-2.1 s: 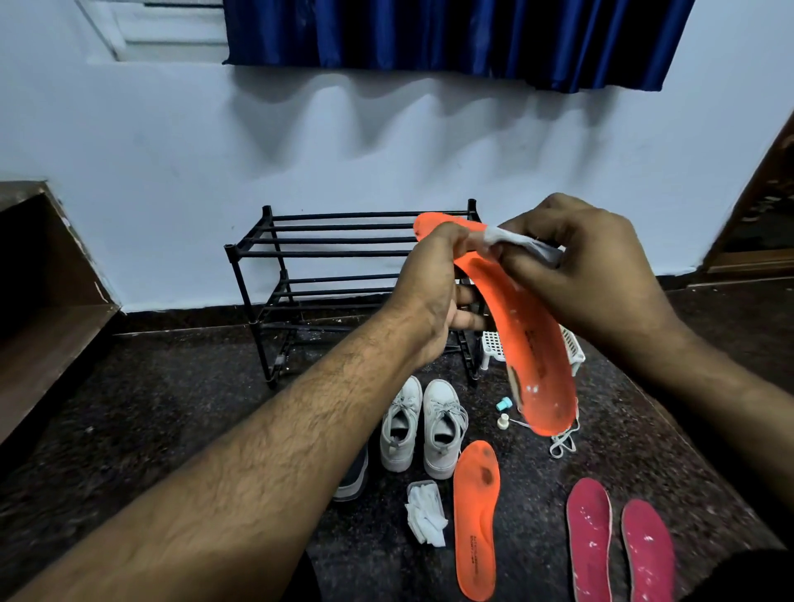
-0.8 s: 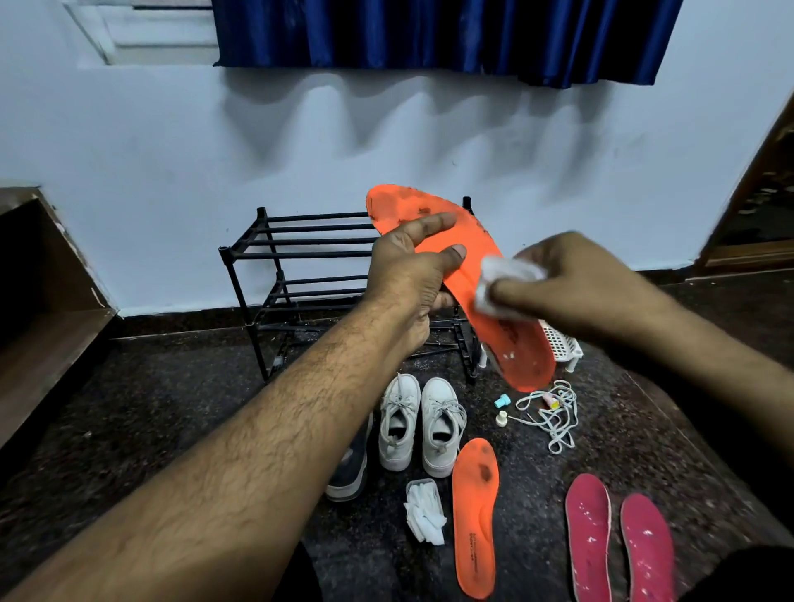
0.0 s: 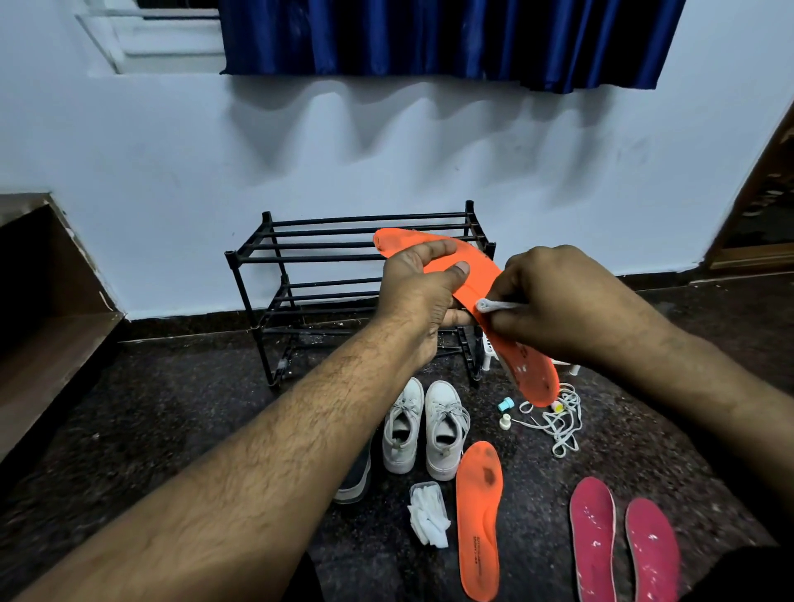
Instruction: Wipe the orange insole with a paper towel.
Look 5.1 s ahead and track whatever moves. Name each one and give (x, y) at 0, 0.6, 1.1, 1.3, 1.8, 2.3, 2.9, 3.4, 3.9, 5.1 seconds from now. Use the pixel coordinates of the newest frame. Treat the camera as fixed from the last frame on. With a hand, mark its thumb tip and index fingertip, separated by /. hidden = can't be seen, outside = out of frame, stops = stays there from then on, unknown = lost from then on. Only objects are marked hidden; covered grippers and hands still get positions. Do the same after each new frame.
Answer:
orange insole: (484, 295) (479, 289) (467, 296) (460, 286) (465, 302) (478, 315) (481, 315) (467, 322) (469, 340) (502, 331)
white paper towel: (496, 305) (499, 286) (452, 300) (467, 305) (463, 276) (484, 266) (496, 258) (474, 290) (491, 266) (496, 268)
left hand: (466, 270)/(456, 251) (456, 255)/(455, 234) (438, 247)/(456, 238) (426, 247)/(447, 233) (426, 258)/(449, 245) (439, 259)/(466, 249) (430, 231)/(474, 253) (413, 213)/(470, 263) (400, 215)/(481, 290) (425, 218)/(492, 274)
right hand: (483, 306)/(496, 319) (485, 290)/(483, 293) (467, 315)/(448, 310) (467, 308)/(448, 310) (465, 281)/(441, 273) (477, 271)/(467, 264) (503, 263)/(478, 245) (486, 295)/(456, 282) (497, 282)/(483, 283) (494, 274)/(484, 263)

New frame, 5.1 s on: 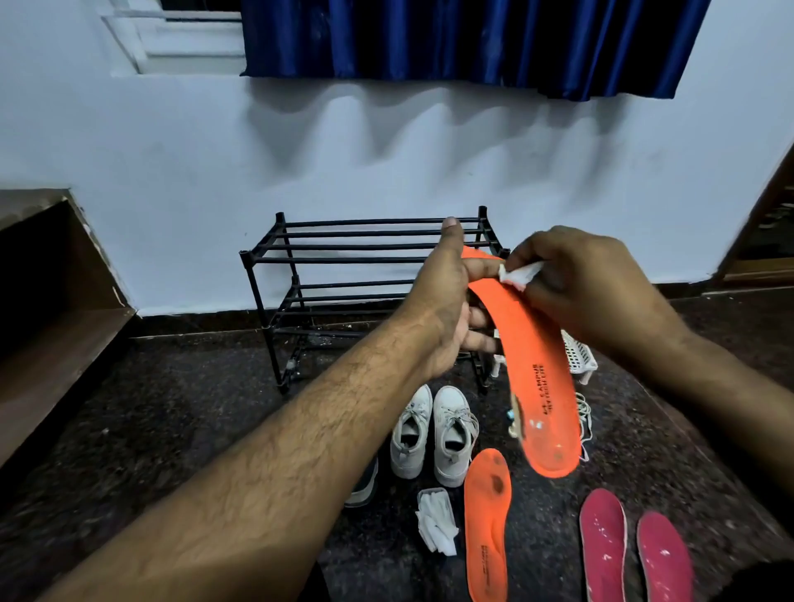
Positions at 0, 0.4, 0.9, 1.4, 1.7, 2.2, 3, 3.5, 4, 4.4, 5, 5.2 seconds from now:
orange insole: (524, 338) (505, 323) (508, 329) (515, 320) (499, 316) (508, 311) (489, 310) (494, 328) (501, 337) (499, 340) (517, 361) (505, 352)
white paper towel: (520, 274) (518, 274) (495, 297) (529, 259) (528, 267) (541, 265) (528, 278) (530, 268) (519, 293) (528, 302) (585, 257) (568, 249)
left hand: (450, 223)/(514, 280) (428, 211)/(502, 264) (438, 215)/(499, 261) (490, 265)/(496, 250) (486, 268)/(501, 247) (477, 273)/(494, 251) (470, 268)/(481, 245) (491, 284)/(494, 239) (498, 318)/(514, 258) (507, 324)/(521, 265) (515, 345)/(561, 296) (500, 335)/(537, 288)
right hand: (518, 280)/(508, 268) (519, 279)/(508, 268) (505, 305)/(484, 300) (528, 262)/(525, 266) (520, 276)/(516, 270) (534, 273)/(529, 267) (515, 280)/(518, 278) (528, 268)/(522, 267) (505, 298)/(509, 300) (507, 301)/(513, 304) (578, 261)/(578, 263) (547, 244)/(549, 243)

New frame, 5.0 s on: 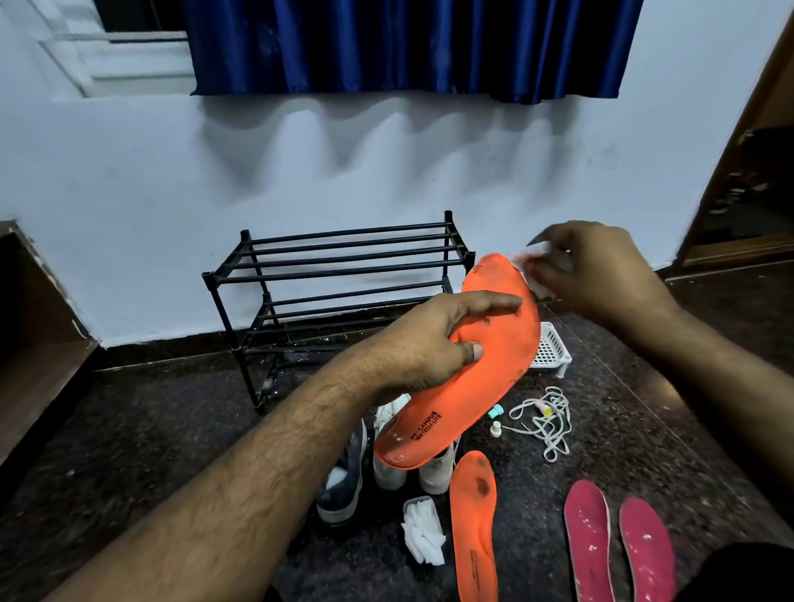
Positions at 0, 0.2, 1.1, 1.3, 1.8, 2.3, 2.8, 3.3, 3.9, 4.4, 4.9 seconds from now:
orange insole: (478, 365) (466, 357) (460, 344) (458, 334) (453, 327) (444, 324) (461, 316) (460, 313) (431, 266) (423, 266) (435, 281)
white paper towel: (536, 257) (514, 252) (461, 312) (488, 298) (487, 289) (470, 309) (488, 292) (471, 295) (466, 303) (465, 304) (471, 286)
left hand: (475, 350)/(515, 297) (459, 340)/(493, 292) (441, 301)/(450, 252) (437, 292)/(442, 248) (423, 282)/(422, 241) (411, 276)/(404, 240) (455, 282)/(454, 244) (449, 276)/(468, 268) (445, 275)/(419, 247) (451, 269)/(422, 242) (456, 284)/(448, 258)
right hand: (529, 262)/(530, 264) (494, 248)/(497, 247) (451, 320)/(449, 315) (478, 304)/(481, 300) (482, 293)/(483, 291) (448, 319)/(454, 313) (465, 296)/(472, 293) (470, 308)/(457, 298) (466, 306)/(447, 304) (461, 313)/(444, 308) (469, 293)/(450, 289)

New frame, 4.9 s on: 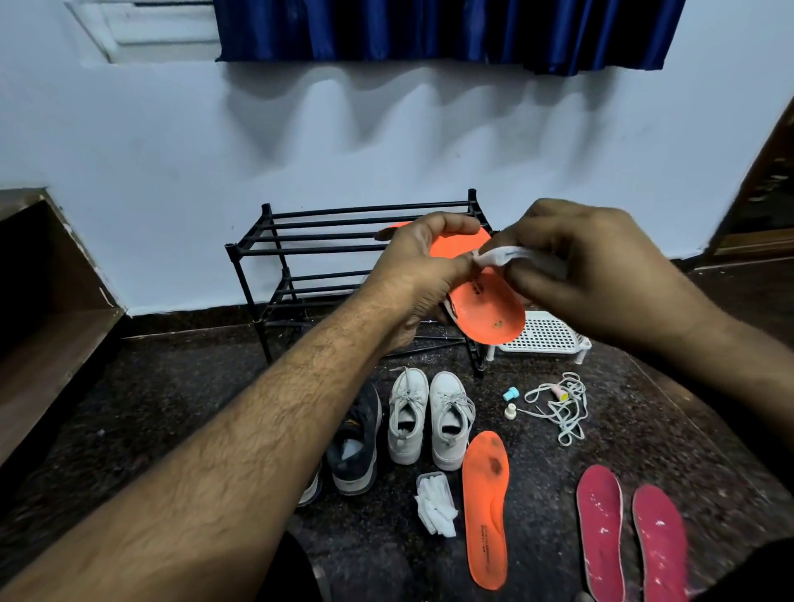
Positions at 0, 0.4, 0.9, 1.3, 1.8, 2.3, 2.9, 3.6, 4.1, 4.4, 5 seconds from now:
orange insole: (465, 254) (460, 252) (459, 248) (461, 252) (462, 258) (466, 262) (467, 267) (468, 270) (475, 268) (478, 269) (481, 264)
white paper towel: (506, 258) (495, 258) (490, 276) (495, 271) (481, 294) (495, 286) (476, 366) (489, 325) (492, 335) (500, 282) (486, 337)
left hand: (488, 258)/(480, 231) (474, 254)/(469, 228) (472, 254)/(470, 231) (463, 250)/(468, 230) (462, 254)/(472, 237) (466, 255)/(479, 240) (461, 256)/(481, 247) (456, 255)/(486, 252) (461, 248)/(488, 246) (467, 251)/(494, 250) (472, 249)/(491, 245)
right hand: (504, 266)/(484, 261) (499, 267)/(476, 258) (496, 280)/(473, 272) (499, 279)/(476, 269) (491, 307)/(464, 291) (487, 289)/(478, 281) (477, 367)/(456, 364) (490, 333)/(470, 328) (493, 343)/(470, 339) (501, 291)/(481, 280) (502, 340)/(474, 336)

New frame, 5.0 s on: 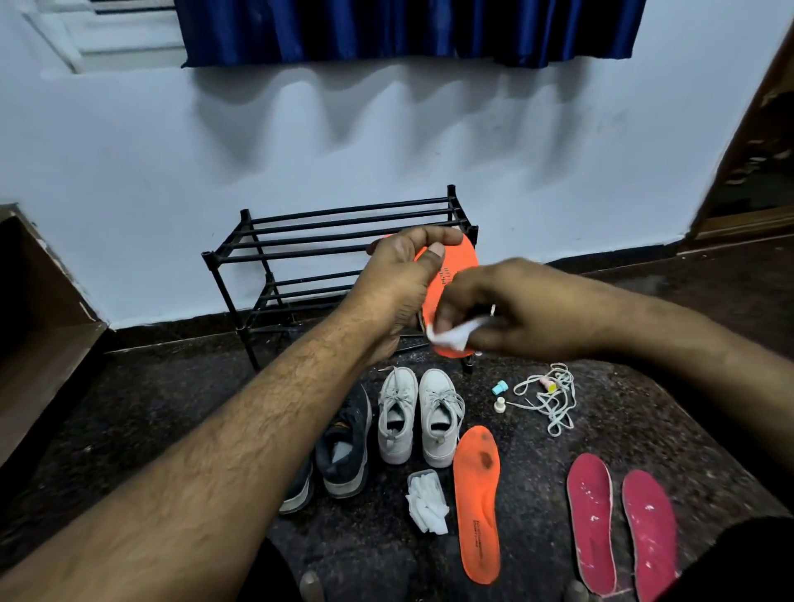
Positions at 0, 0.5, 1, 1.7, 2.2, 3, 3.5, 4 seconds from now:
orange insole: (449, 261) (445, 264) (441, 268) (443, 271) (451, 284) (445, 285) (454, 290) (432, 294)
white paper towel: (454, 334) (454, 339) (450, 363) (484, 248) (463, 262) (469, 266) (473, 266) (484, 344)
left hand: (439, 246)/(459, 241) (437, 253)/(461, 248) (433, 253)/(458, 249) (440, 253)/(465, 249) (456, 262)/(470, 255) (438, 266)/(458, 262) (448, 270)/(464, 249) (422, 277)/(431, 259)
right hand: (471, 337)/(442, 334) (464, 349)/(441, 342) (458, 367)/(438, 363) (472, 254)/(468, 252) (467, 264)/(453, 263) (464, 275)/(455, 273) (481, 273)/(465, 265) (488, 345)/(462, 346)

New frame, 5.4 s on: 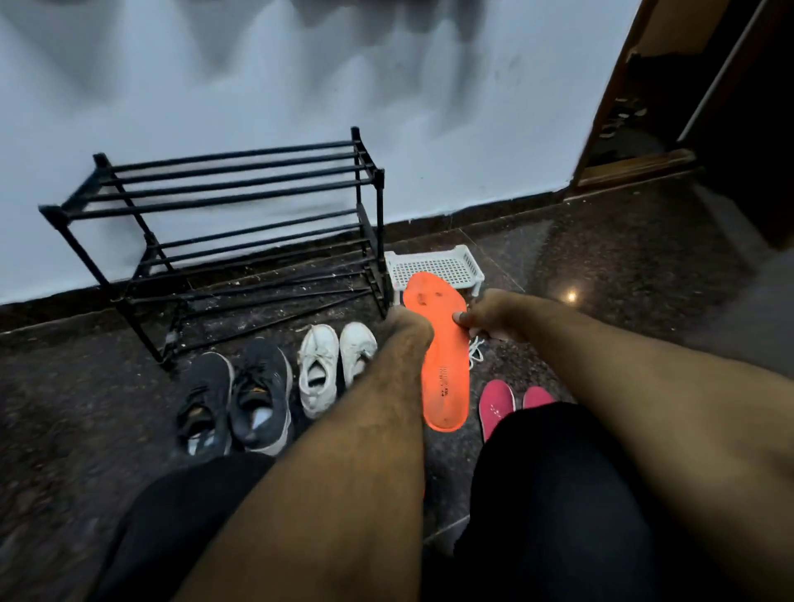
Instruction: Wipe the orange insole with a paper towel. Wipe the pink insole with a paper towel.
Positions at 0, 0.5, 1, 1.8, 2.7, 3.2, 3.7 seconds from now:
orange insole: (443, 348) (448, 439) (451, 427) stops
white paper towel: hidden hidden hidden hidden hidden (385, 134) (392, 159)
pink insole: (496, 416) (496, 416) (496, 416) (499, 414) (459, 308) (303, 157) (326, 173)
right hand: (456, 317)/(470, 328) (463, 419)/(467, 428) (465, 417)/(467, 428) (512, 427)/(513, 433) (488, 300)/(494, 321) (345, 148)/(349, 162) (347, 165)/(366, 194)

